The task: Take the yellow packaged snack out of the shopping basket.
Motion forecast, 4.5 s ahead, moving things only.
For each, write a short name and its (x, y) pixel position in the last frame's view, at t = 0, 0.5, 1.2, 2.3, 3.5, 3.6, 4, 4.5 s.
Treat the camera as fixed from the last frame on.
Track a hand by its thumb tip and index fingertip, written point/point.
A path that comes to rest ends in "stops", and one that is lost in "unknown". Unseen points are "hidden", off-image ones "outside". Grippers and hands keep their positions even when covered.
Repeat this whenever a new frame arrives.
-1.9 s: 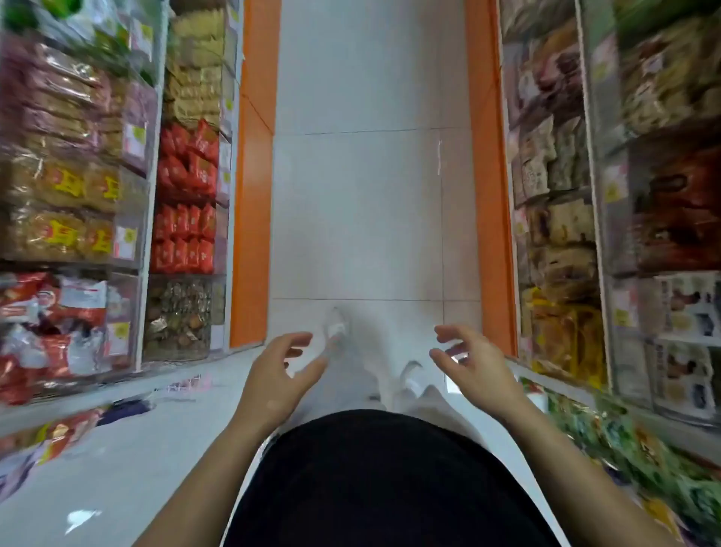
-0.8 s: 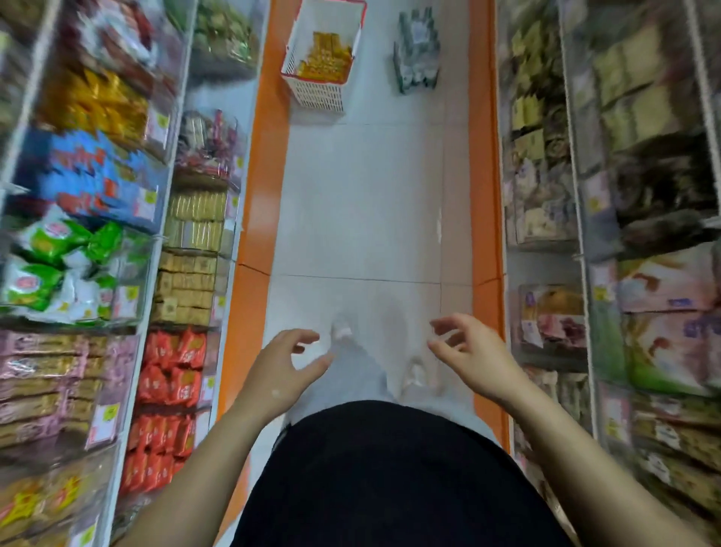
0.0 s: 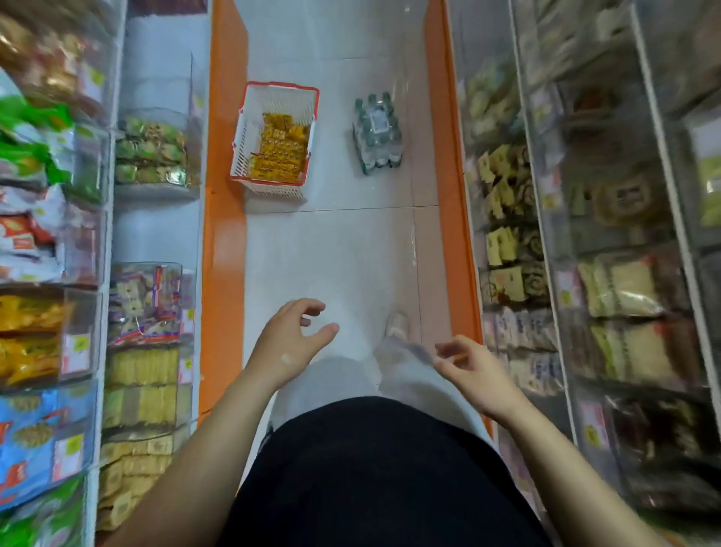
left hand: (335, 322)/(327, 305) (282, 172)/(276, 167) outside outside (278, 148)/(265, 149) (280, 148)/(266, 150) (282, 150)/(268, 149) (260, 129)/(248, 141)
right hand: (431, 355)/(435, 344) (364, 139)/(367, 135) outside outside (277, 145)/(272, 144) (280, 148)/(271, 144) (277, 145)/(272, 141) (256, 129)/(253, 132)

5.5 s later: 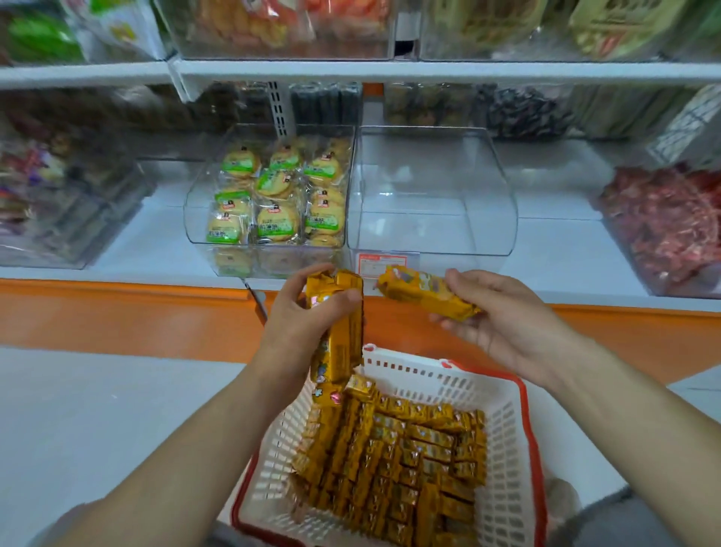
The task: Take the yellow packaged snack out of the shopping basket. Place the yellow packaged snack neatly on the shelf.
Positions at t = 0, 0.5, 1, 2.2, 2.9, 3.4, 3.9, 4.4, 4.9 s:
yellow snack packet: (426, 293) (394, 304) (391, 183) (369, 176) stops
yellow snack packet: (333, 338) (355, 326) (323, 257) (376, 267) (376, 245) (405, 177) (385, 178) stops
yellow snack packet: hidden hidden hidden hidden (348, 272) (329, 238) (324, 236) (349, 244) (386, 252)
left hand: (360, 296)/(339, 266) (379, 281)/(349, 248) (338, 219)/(307, 187) (385, 226)/(363, 219) (360, 224)/(335, 209) (340, 199)/(313, 181) (336, 201)/(311, 181) (360, 201)/(329, 186) (366, 234)/(353, 211)
right hand: (447, 281)/(442, 291) (386, 307)/(393, 258) (388, 187)/(402, 161) (367, 278)/(380, 231) (376, 242)/(362, 242) (401, 176)/(407, 153) (387, 169)/(397, 152) (346, 259)/(352, 235) (390, 262)/(366, 255)

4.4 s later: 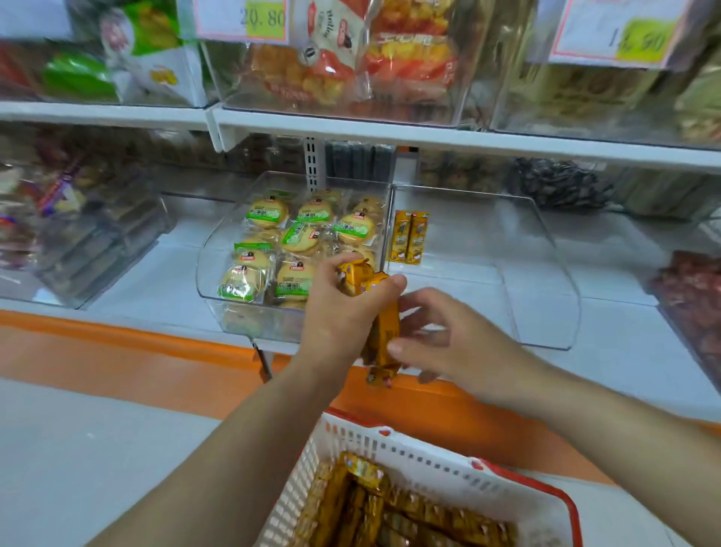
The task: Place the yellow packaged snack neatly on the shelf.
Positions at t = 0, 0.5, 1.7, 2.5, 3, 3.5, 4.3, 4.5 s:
yellow snack packet: (385, 325) (433, 343) (441, 234) (436, 238) stops
yellow snack packet: hidden (383, 345) (352, 283) (391, 304) (431, 310) (449, 324) (452, 242) (452, 241)
left hand: (402, 274)/(366, 252) (408, 315)/(393, 285) (368, 279)/(349, 247) (413, 300)/(391, 267) (427, 304)/(407, 278) (461, 307)/(449, 277) (412, 318)/(378, 272) (415, 318)/(378, 271)
right hand: (383, 348)/(389, 314) (436, 356)/(406, 342) (446, 226)/(444, 214) (446, 267)/(435, 254) (462, 331)/(463, 316) (461, 291)/(450, 274) (454, 227)/(457, 215) (455, 225)/(465, 215)

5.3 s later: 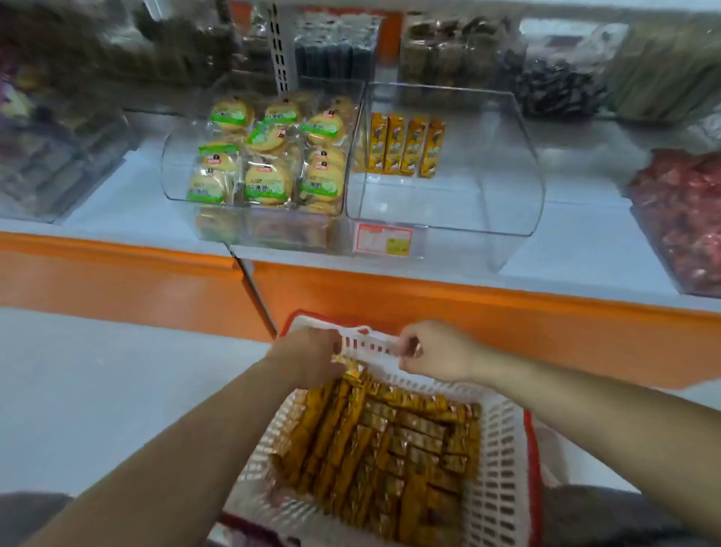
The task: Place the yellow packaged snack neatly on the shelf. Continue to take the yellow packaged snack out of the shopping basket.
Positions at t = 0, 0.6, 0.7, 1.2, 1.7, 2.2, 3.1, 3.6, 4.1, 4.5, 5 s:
yellow snack packet: hidden hidden hidden hidden hidden hidden (342, 405) (352, 379) (414, 351) (427, 313) (433, 306)
yellow snack packet: hidden hidden hidden hidden hidden hidden hidden (335, 389) (388, 365) (400, 315) (404, 307)
yellow snack packet: hidden hidden hidden hidden hidden hidden hidden hidden hidden (343, 300) (357, 288)
yellow snack packet: hidden hidden hidden hidden (338, 381) (363, 407) (290, 407) (296, 405) (356, 370) (347, 320) (355, 317)
left hand: (346, 365)/(338, 348) (336, 394)/(317, 363) (335, 396)/(322, 367) (338, 385)/(317, 358) (357, 403)/(336, 360) (366, 425)/(360, 381) (300, 430)/(289, 389) (304, 429)/(294, 388) (379, 403)/(364, 323) (377, 334)/(336, 265) (359, 317)/(345, 259)
right hand: (400, 364)/(398, 358) (350, 363)/(360, 364) (347, 365)/(363, 368) (359, 401)/(367, 377) (366, 396)/(368, 386) (388, 398)/(392, 388) (331, 420)/(348, 390) (330, 401)/(337, 375) (372, 412)/(372, 358) (373, 345)/(382, 324) (382, 326)/(383, 314)

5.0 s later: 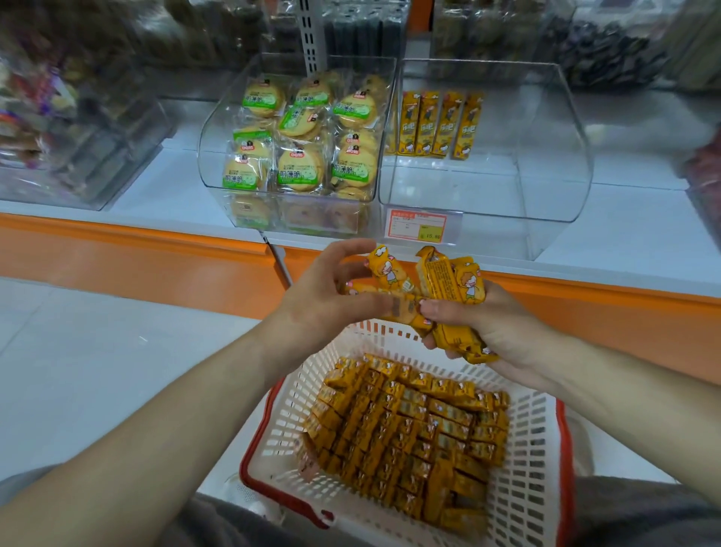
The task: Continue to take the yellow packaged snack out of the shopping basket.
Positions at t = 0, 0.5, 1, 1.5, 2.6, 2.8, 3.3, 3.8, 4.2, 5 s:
yellow snack packet: (470, 295) (438, 301) (432, 293) (464, 240) (483, 128) stops
yellow snack packet: (439, 295) (408, 308) (386, 289) (384, 246) (395, 201) (399, 200) (448, 229) (523, 167) (515, 138) (505, 128)
yellow snack packet: (391, 276) (373, 300) (362, 292) (353, 244) (368, 183) (370, 181) (423, 222) (419, 205) (412, 186) (436, 188)
yellow snack packet: (389, 305) (354, 293) (346, 292) (333, 240) (350, 176) (353, 174) (405, 214) (388, 202) (381, 182) (403, 182)
left hand: (394, 305)/(378, 246) (399, 261)/(396, 270) (400, 277)/(389, 266) (400, 232)/(376, 207) (399, 159)/(371, 135) (409, 160)/(380, 140) (468, 198)/(470, 184) (430, 174)/(426, 168) (421, 153)/(412, 149) (452, 151)/(436, 165)
right hand: (417, 315)/(416, 302) (387, 300)/(386, 292) (399, 292)/(397, 271) (453, 202)/(445, 205) (485, 117)/(508, 105) (487, 112)/(501, 104) (467, 179)/(453, 163) (537, 154)/(557, 115) (513, 120)/(508, 95) (508, 103)/(512, 80)

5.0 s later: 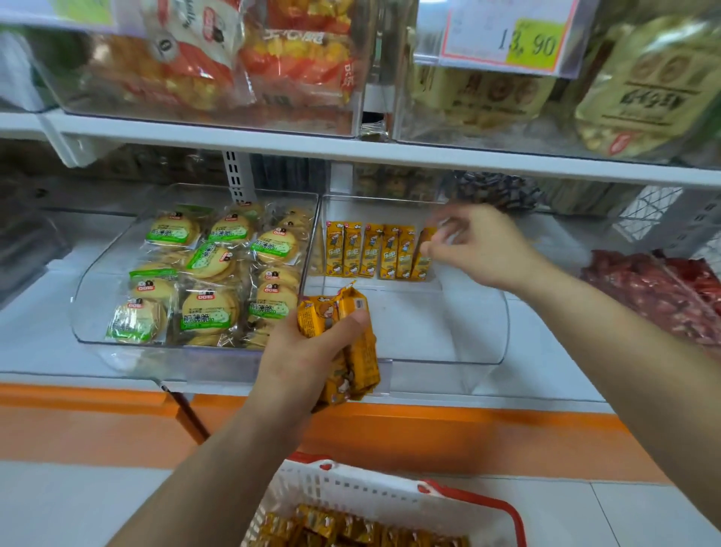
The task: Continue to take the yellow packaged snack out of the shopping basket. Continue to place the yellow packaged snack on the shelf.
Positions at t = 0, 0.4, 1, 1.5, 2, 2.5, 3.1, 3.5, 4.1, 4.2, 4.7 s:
yellow snack packet: (425, 253) (425, 253) (425, 253) (425, 253) (425, 253) (425, 253) (425, 253) (425, 253) (418, 266) (415, 265) (408, 265)
yellow snack packet: (359, 342) (411, 393) (431, 368) (453, 254) (437, 254) (447, 253) (447, 253) (447, 253) (430, 257) (427, 256) (423, 256)
yellow snack packet: (322, 342) (368, 400) (371, 412) (343, 350) (350, 332) (390, 364) (429, 340) (513, 262) (462, 217) (454, 217) (439, 250)
left hand: (371, 315)/(359, 315) (426, 365)/(421, 359) (424, 388)/(410, 366) (376, 327)/(350, 308) (377, 312)/(360, 301) (430, 355)/(400, 318) (416, 379)/(401, 343) (437, 277)/(424, 251) (431, 243)/(431, 230) (426, 242)/(427, 229) (417, 237)/(423, 227)
right hand: (423, 248)/(424, 227) (402, 337)/(389, 322) (441, 341)/(430, 325) (453, 252)/(451, 232) (450, 242)/(444, 236) (411, 315)/(400, 313) (466, 334)/(448, 306) (531, 261)/(540, 238) (466, 215)/(463, 195) (455, 216)/(449, 195) (442, 236)/(451, 232)

